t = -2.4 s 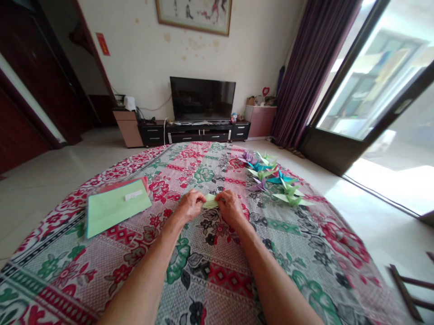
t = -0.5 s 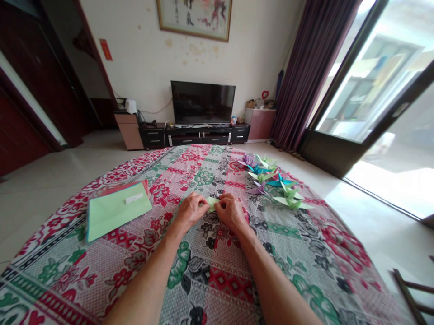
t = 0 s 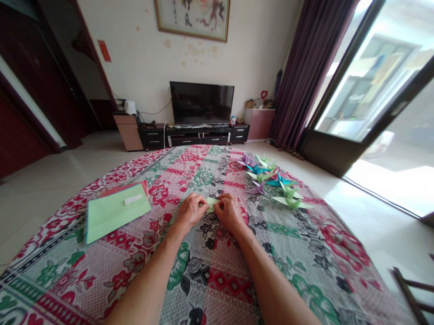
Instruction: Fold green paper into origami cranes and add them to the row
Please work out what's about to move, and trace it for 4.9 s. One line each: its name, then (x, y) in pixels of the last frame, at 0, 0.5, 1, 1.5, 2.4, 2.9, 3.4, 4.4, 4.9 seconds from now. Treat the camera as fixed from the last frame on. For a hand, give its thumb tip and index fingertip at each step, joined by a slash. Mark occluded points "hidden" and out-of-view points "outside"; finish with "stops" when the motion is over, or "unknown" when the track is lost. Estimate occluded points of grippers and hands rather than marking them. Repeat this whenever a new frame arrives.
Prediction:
left hand: (207, 205)/(205, 207) (208, 206)/(205, 206) (206, 207)/(206, 206) (204, 207)/(207, 203) (203, 207)/(207, 197) stops
right hand: (217, 204)/(217, 209) (217, 204)/(217, 208) (221, 205)/(214, 206) (215, 201)/(214, 197) (212, 199)/(209, 197) stops

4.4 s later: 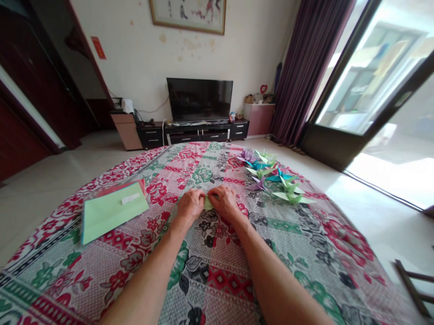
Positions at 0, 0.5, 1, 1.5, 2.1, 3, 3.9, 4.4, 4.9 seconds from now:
partly folded light green paper: (207, 203) (208, 204) (201, 197) (200, 190) (209, 200) (207, 202) (208, 201) (205, 202) (204, 201)
left hand: (202, 197)/(205, 197) (204, 197)/(206, 195) (193, 196)/(194, 191) (197, 193)/(197, 189) (192, 201)/(205, 188) (197, 202)/(209, 196) (200, 202)/(209, 201) (196, 202)/(206, 198) (195, 201)/(199, 203)
right hand: (211, 196)/(208, 196) (212, 196)/(207, 196) (215, 189)/(216, 185) (203, 194)/(207, 183) (217, 199)/(212, 184) (213, 208)/(210, 206) (212, 203)/(210, 205) (211, 202)/(208, 197) (212, 201)/(207, 199)

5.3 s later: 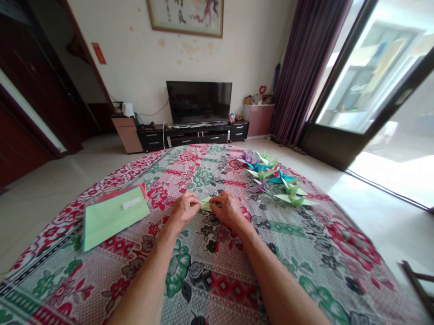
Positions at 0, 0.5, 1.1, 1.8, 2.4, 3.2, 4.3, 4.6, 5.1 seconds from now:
left hand: (198, 205)/(201, 207) (198, 205)/(201, 207) (207, 206)/(206, 206) (206, 203)/(204, 207) (206, 204)/(204, 206) (207, 204)/(208, 201) stops
right hand: (213, 204)/(209, 203) (214, 204)/(210, 204) (219, 206)/(214, 206) (224, 206)/(217, 207) (215, 202)/(210, 200) (230, 202)/(221, 201) (218, 202)/(220, 205) stops

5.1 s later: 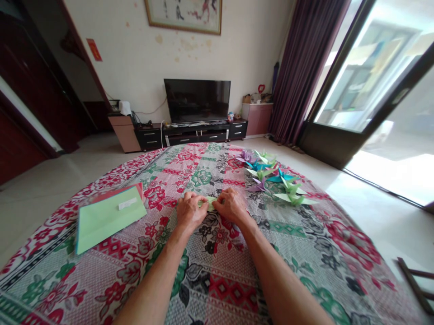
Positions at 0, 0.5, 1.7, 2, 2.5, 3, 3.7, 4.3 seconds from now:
left hand: (206, 203)/(206, 201) (206, 202)/(205, 201) (193, 201)/(199, 198) (197, 205)/(200, 204) (197, 206)/(199, 209) (196, 204)/(199, 207) (197, 206)/(200, 206) (200, 203)/(200, 209)
right hand: (216, 201)/(218, 205) (215, 201)/(217, 205) (212, 201)/(213, 199) (213, 201)/(213, 196) (212, 200)/(210, 201) stops

